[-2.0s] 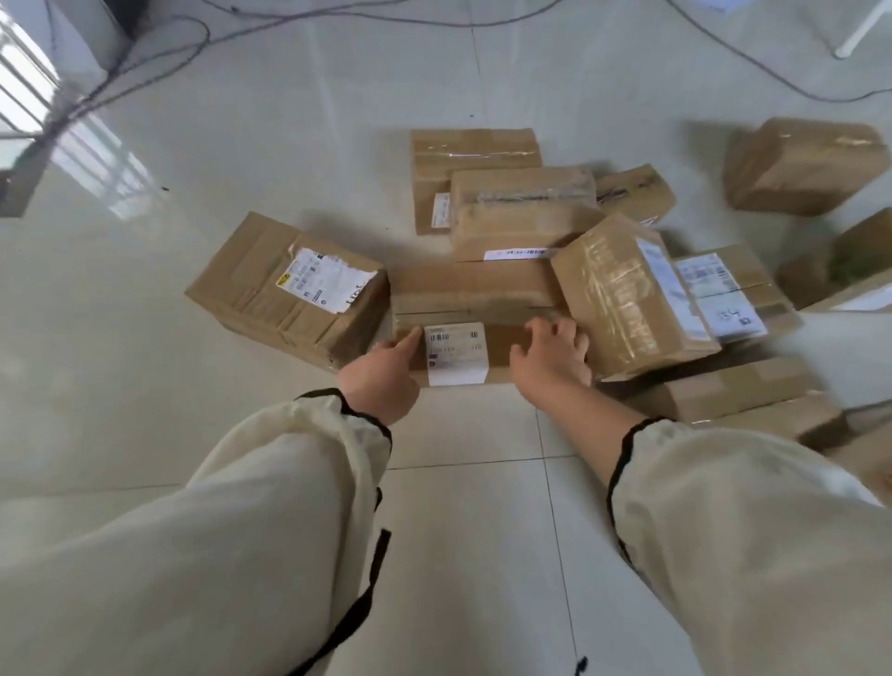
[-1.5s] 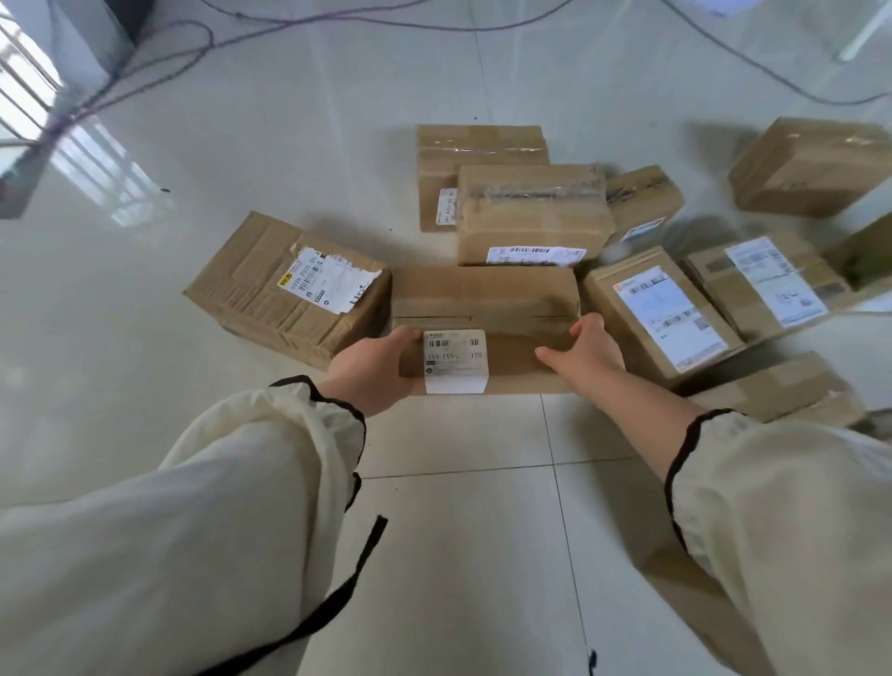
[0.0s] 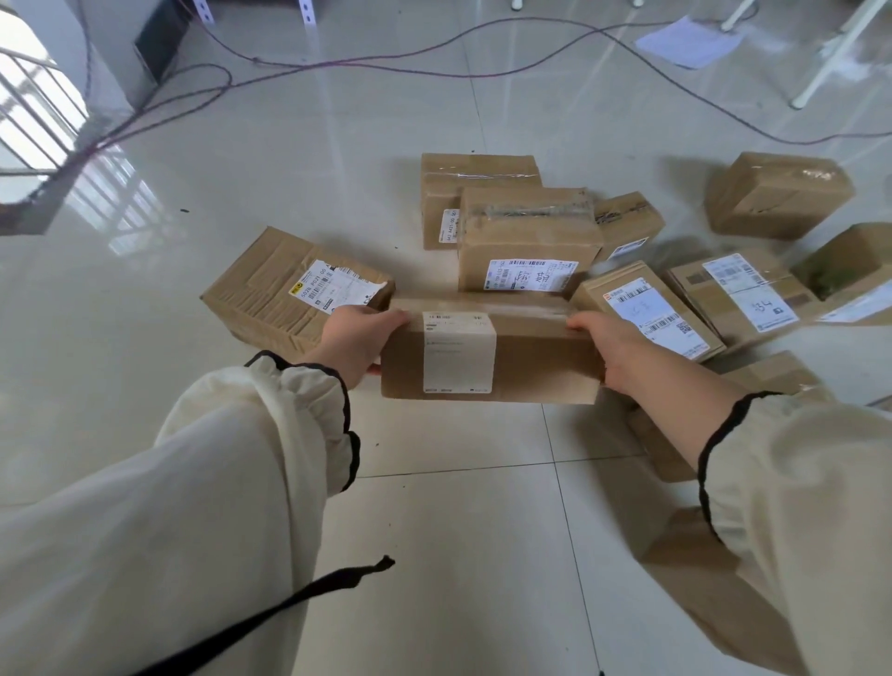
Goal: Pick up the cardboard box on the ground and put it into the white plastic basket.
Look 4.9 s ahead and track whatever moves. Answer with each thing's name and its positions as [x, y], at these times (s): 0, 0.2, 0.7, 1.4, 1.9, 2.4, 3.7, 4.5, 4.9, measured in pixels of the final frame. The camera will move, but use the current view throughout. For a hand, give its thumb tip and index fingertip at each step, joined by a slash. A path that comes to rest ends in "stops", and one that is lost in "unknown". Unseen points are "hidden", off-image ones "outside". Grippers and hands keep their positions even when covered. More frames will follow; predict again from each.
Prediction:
long taped cardboard box with a white label over its edge: [492, 348] [488, 342] [500, 331] hidden hidden hidden hidden hidden hidden
left hand: [408, 310]/[395, 321] [416, 329]/[392, 326] [403, 318]/[377, 320] unknown
right hand: [564, 325]/[571, 329] [550, 344]/[567, 330] [584, 348]/[618, 330] unknown

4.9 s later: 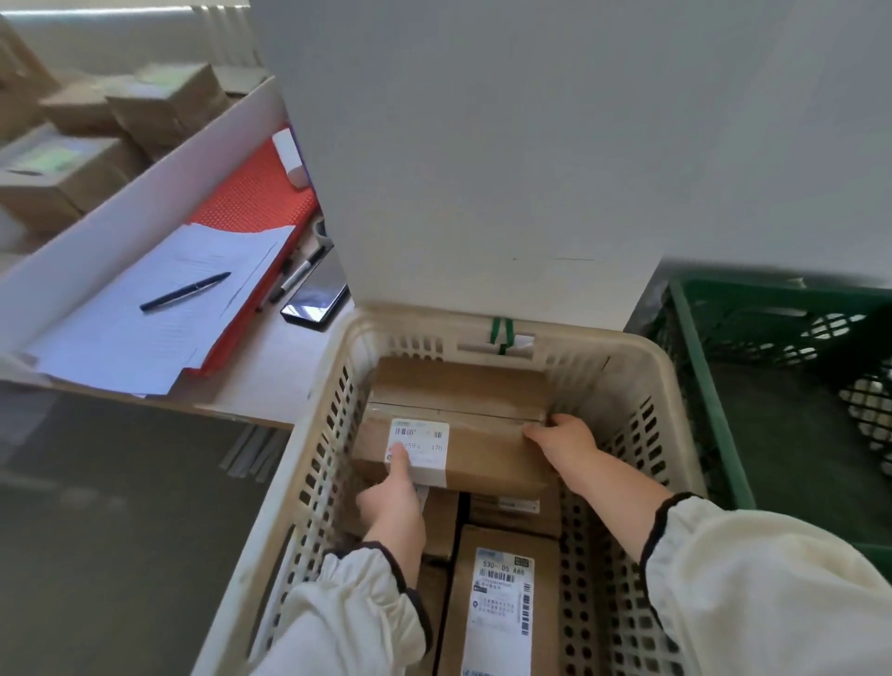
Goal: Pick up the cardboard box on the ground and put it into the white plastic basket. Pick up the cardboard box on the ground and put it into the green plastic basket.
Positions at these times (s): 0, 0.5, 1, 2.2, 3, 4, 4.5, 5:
long taped cardboard box with a white label over its edge: [454, 425] [435, 424] [439, 431] hidden hidden hidden hidden hidden
left hand: [398, 445]/[378, 494] [401, 428]/[391, 461] [370, 462]/[355, 462] unknown
right hand: [521, 421]/[530, 421] [502, 414]/[514, 414] [498, 416]/[508, 377] unknown

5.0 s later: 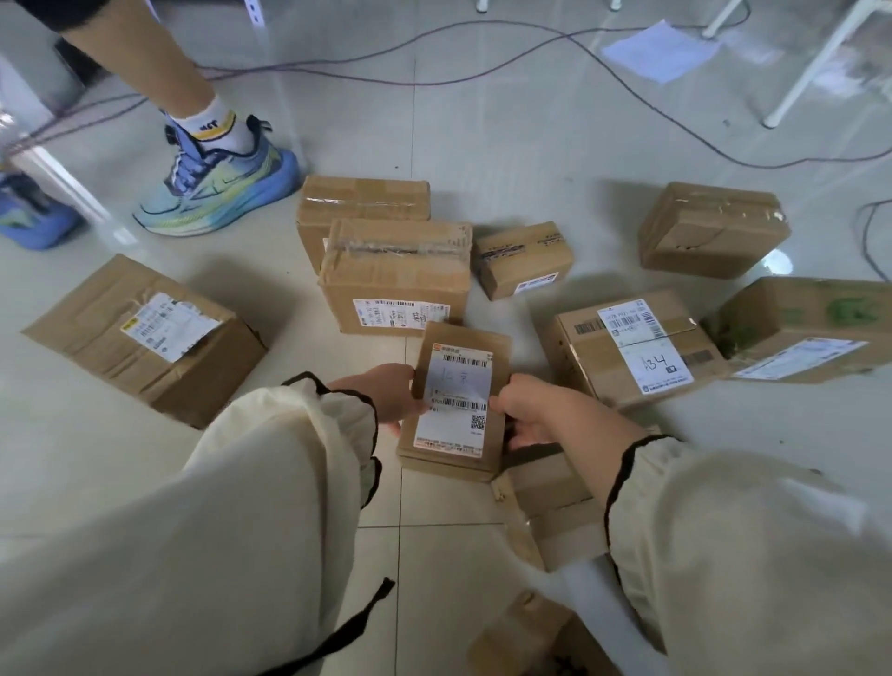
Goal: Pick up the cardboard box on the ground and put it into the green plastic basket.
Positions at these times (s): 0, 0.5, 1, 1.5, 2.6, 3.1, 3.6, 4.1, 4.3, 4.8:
small cardboard box with a large barcode and QR label: [457, 399] [525, 255] hidden hidden hidden hidden hidden hidden hidden hidden
left hand: [427, 401]/[424, 386] [429, 251]/[446, 217] unknown
right hand: [490, 413]/[484, 403] [619, 255]/[591, 213] unknown

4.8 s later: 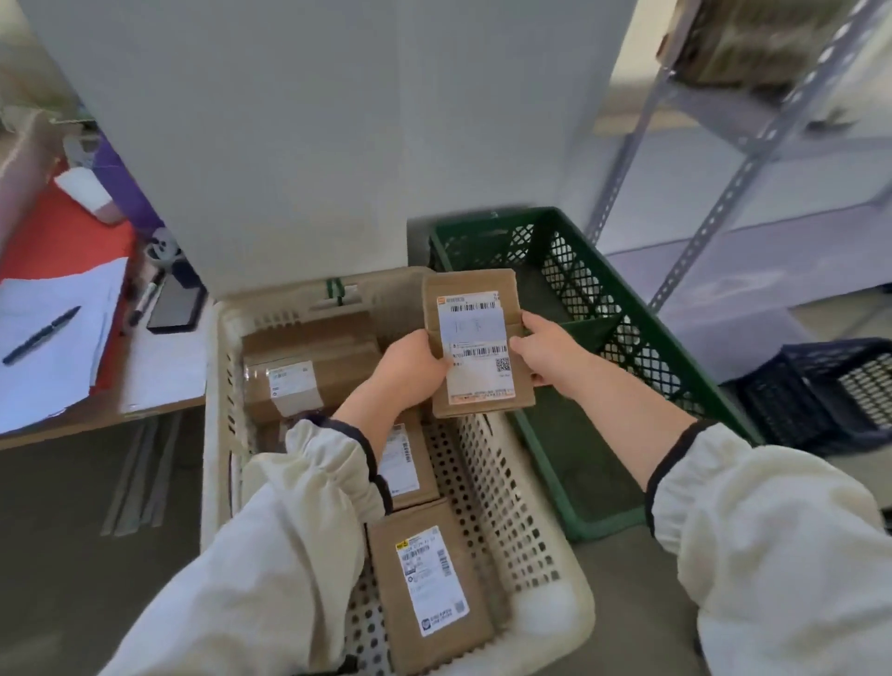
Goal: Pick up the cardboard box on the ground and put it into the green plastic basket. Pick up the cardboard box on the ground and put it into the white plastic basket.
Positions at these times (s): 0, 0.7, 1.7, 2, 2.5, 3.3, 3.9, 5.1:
small cardboard box with a large barcode and QR label: [477, 342] [586, 393] [567, 400] [524, 401] [532, 394] hidden hidden hidden
left hand: [447, 349]/[446, 345] [573, 401]/[565, 397] [572, 450]/[574, 463] [533, 457]/[548, 451] [556, 444]/[569, 451] unknown
right hand: [513, 338]/[501, 315] [599, 378]/[594, 375] [574, 369]/[571, 369] [541, 377]/[533, 372] [551, 358]/[543, 357] outside unknown

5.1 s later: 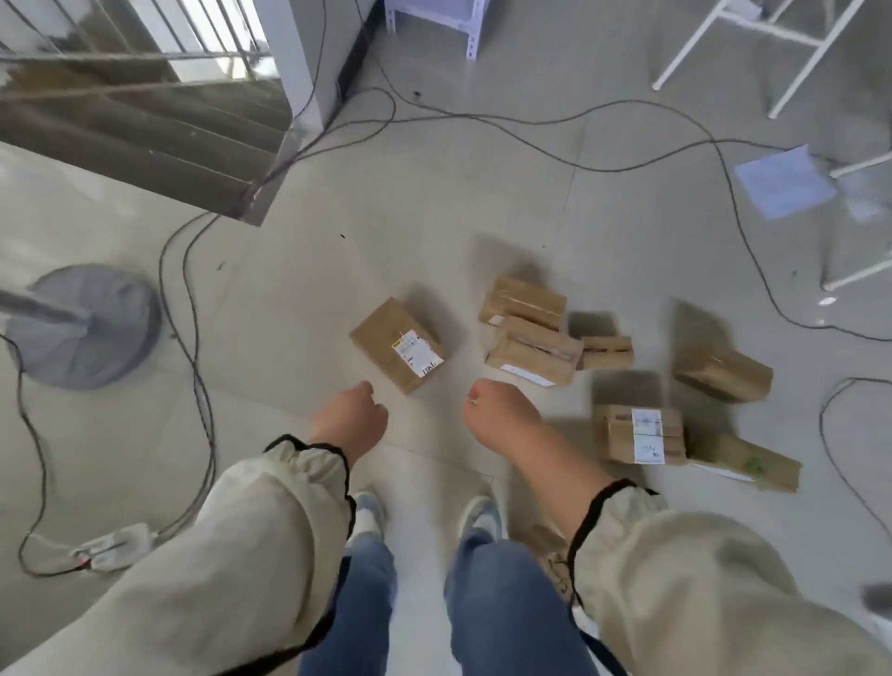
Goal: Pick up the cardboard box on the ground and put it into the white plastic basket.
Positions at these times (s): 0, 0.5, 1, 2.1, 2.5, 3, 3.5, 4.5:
right hand: [471, 397]/[472, 397] [430, 332]/[441, 327] [431, 338]/[436, 341] unknown

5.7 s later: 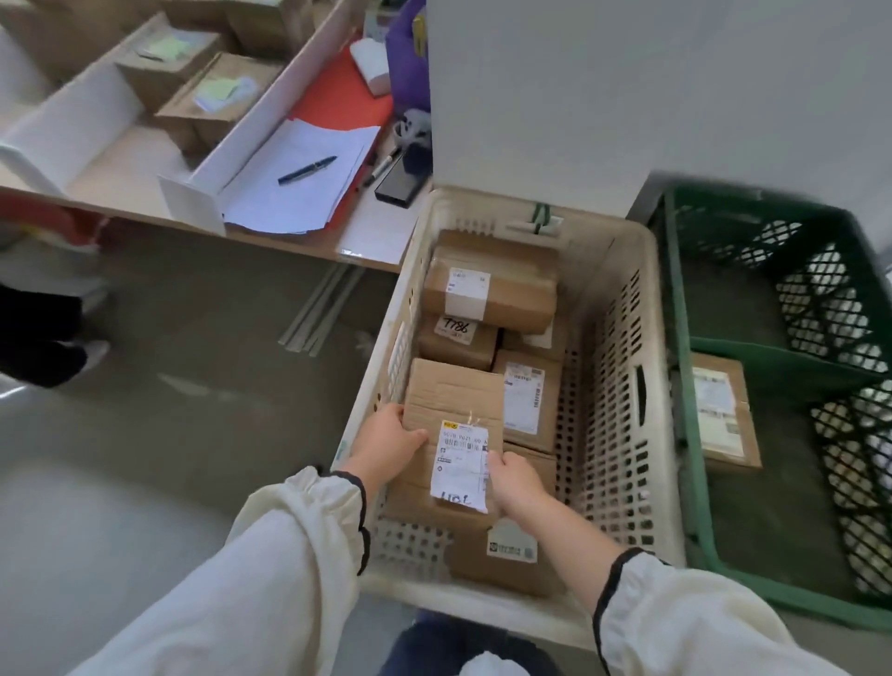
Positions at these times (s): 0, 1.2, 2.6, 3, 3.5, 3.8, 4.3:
creased cardboard box with a torn yellow-and-white label: [449, 443] [431, 492] [426, 492] [426, 502] stops
left hand: [425, 428]/[419, 417] [393, 489]/[369, 451] [390, 490]/[369, 439] [434, 426]/[435, 391] [463, 352]/[460, 321] [405, 351]/[392, 314] outside
right hand: [494, 451]/[486, 473] [462, 513]/[460, 524] [461, 507]/[469, 513] [481, 435]/[503, 422] [505, 353]/[534, 328] [443, 346]/[460, 320] [84, 610]/[107, 546]

